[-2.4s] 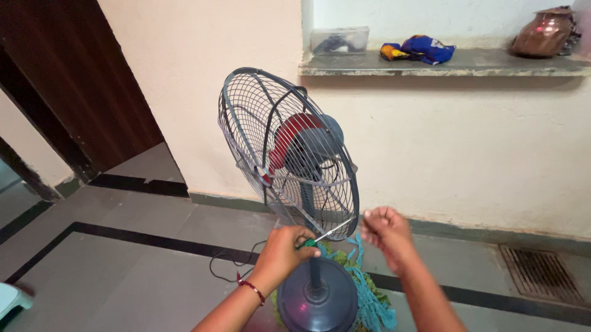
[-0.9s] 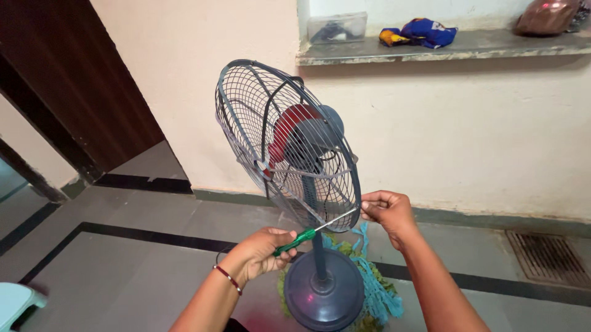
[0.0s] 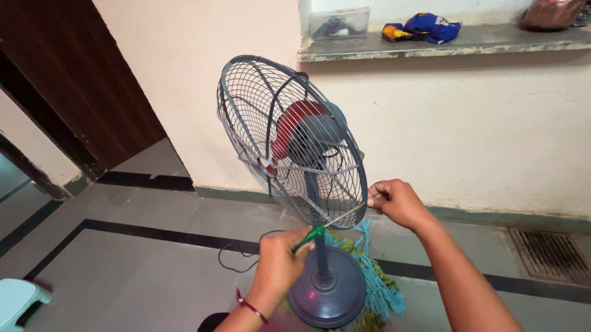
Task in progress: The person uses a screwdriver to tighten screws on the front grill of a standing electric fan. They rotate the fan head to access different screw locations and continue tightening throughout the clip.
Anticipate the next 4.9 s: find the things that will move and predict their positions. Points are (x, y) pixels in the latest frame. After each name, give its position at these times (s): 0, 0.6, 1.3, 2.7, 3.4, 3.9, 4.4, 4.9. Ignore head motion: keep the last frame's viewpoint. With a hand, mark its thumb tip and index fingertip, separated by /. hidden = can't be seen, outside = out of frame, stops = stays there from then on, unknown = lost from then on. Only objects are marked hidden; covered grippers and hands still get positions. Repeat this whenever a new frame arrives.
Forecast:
green-handled screwdriver: (325, 226) (325, 229) (328, 228) (325, 231) (335, 241) (330, 234) (331, 237) (335, 237)
left hand: (309, 244)/(310, 224) (306, 230)/(310, 244) (318, 242)/(316, 236) (311, 237)/(312, 244) (330, 259)/(323, 241) (325, 244)/(318, 250) (317, 243)/(322, 254) (327, 255)/(318, 256)

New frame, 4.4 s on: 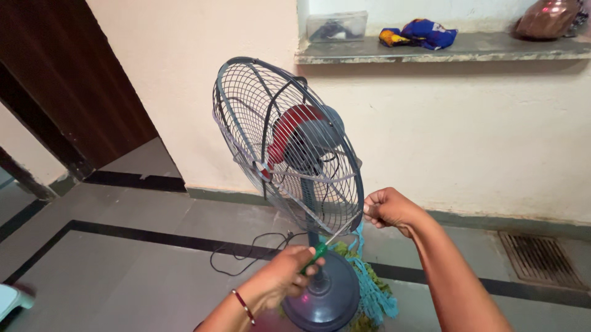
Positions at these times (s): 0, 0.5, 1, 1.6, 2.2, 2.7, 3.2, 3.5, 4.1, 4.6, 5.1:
left hand: (312, 251)/(317, 263) (322, 264)/(313, 265) (306, 259)/(306, 255) (321, 247)/(326, 272) (320, 244)/(321, 267) (332, 259)/(316, 263) (338, 258)/(321, 259) (315, 242)/(325, 255) (323, 252)/(328, 262) (326, 260)/(321, 247) (325, 263)/(318, 244)

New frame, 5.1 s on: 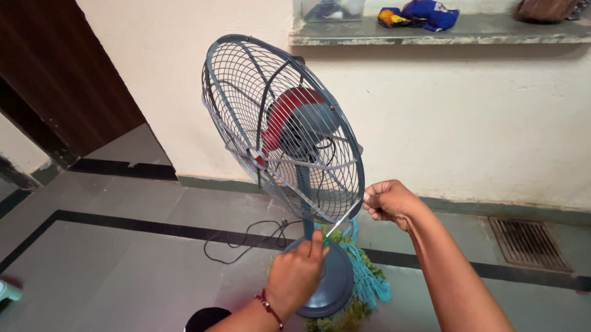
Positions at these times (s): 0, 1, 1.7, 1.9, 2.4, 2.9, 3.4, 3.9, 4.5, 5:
green-handled screwdriver: (328, 235) (330, 236) (328, 236) (327, 234) (327, 230) (305, 246) (259, 214) (292, 248) (304, 258) (304, 255)
left hand: (325, 252)/(318, 233) (323, 240)/(329, 255) (327, 245)/(316, 246) (327, 245)/(313, 246) (328, 242)/(309, 242) (303, 256)/(294, 256) (259, 229)/(257, 236) (287, 260)/(280, 250) (303, 266)/(296, 264) (303, 261)/(294, 260)
right hand: (363, 198)/(363, 201) (364, 196)/(365, 200) (365, 196)/(365, 201) (365, 196)/(366, 200) (367, 196)/(368, 199) (362, 195)/(362, 199) (370, 185)/(367, 190) (362, 191)/(365, 191) (364, 203)/(363, 206) (341, 231)/(342, 231)

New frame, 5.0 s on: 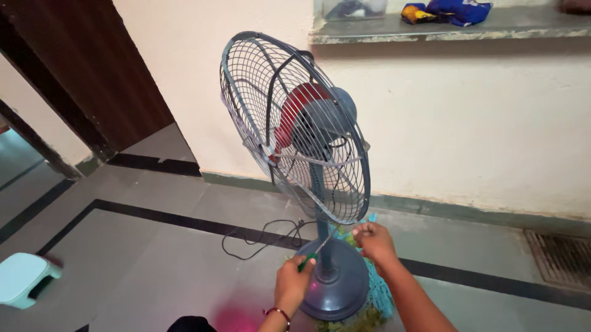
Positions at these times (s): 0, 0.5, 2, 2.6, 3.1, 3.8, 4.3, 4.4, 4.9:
green-handled screwdriver: (314, 254) (313, 250) (309, 251) (312, 255) (310, 252) (308, 245) stops
left hand: (312, 259)/(304, 258) (308, 258)/(302, 255) (306, 257)/(300, 257) (307, 258)/(311, 266) (303, 251)/(313, 261) (305, 257)/(302, 246) (303, 253)/(298, 244) (298, 245)/(297, 242) (298, 245)/(296, 258)
right hand: (354, 233)/(354, 232) (343, 225)/(338, 221) (340, 225)/(339, 220) (342, 223)/(339, 221) (343, 222)/(339, 222) (343, 221)/(339, 222) (339, 225)/(338, 225) (341, 224)/(339, 226) (344, 226)/(339, 219)

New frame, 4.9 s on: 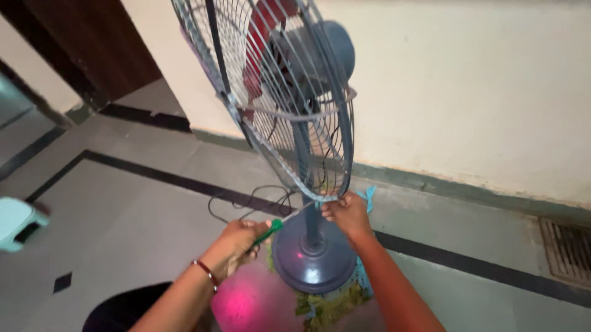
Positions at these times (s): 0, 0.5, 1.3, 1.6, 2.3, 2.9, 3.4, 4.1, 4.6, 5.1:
green-handled screwdriver: (280, 222) (277, 223) (282, 231) (285, 239) (282, 240) (279, 231) (275, 231) (281, 228) (283, 231) (283, 238)
gray pedestal fan with red blades: (275, 89) (271, 93) (271, 94) (269, 92) (273, 93) (288, 91) (288, 89) (287, 84) (291, 84) (285, 83)
left hand: (270, 222)/(266, 237) (267, 221)/(266, 236) (279, 244)/(272, 232) (279, 240)/(280, 248) (270, 243)/(274, 247) (270, 236)/(268, 231) (269, 242)/(264, 233) (270, 230)/(273, 237) (281, 244)/(274, 230) (273, 235)/(283, 249)
right hand: (329, 203)/(324, 195) (323, 204)/(319, 195) (320, 207)/(319, 197) (321, 204)/(318, 194) (327, 205)/(323, 198) (332, 211)/(335, 198) (325, 203)/(333, 205) (332, 193)/(335, 193) (334, 198)/(335, 193) (328, 198)/(332, 196)

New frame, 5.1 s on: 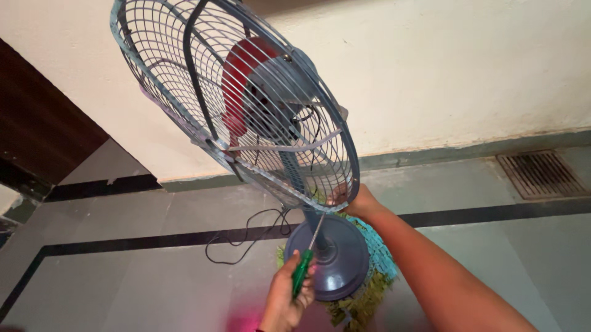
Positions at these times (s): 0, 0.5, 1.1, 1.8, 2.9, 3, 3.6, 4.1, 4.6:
green-handled screwdriver: (308, 253) (308, 247) (313, 248) (311, 248) (308, 242) (306, 241) (302, 237) (306, 244) (308, 245)
left hand: (298, 253)/(311, 262) (299, 250)/(303, 263) (316, 261)/(307, 247) (302, 246)/(308, 254) (306, 244)/(304, 248) (305, 242)/(300, 242) (304, 246)/(297, 233) (311, 248)/(301, 240) (296, 245)/(301, 249)
right hand: (331, 202)/(334, 199) (333, 199)/(334, 192) (333, 199)/(333, 198) (332, 202)/(334, 193) (335, 196)/(334, 195) (336, 195)/(334, 194) (336, 192)/(338, 187) (337, 204)/(334, 196) (338, 198)/(337, 195)

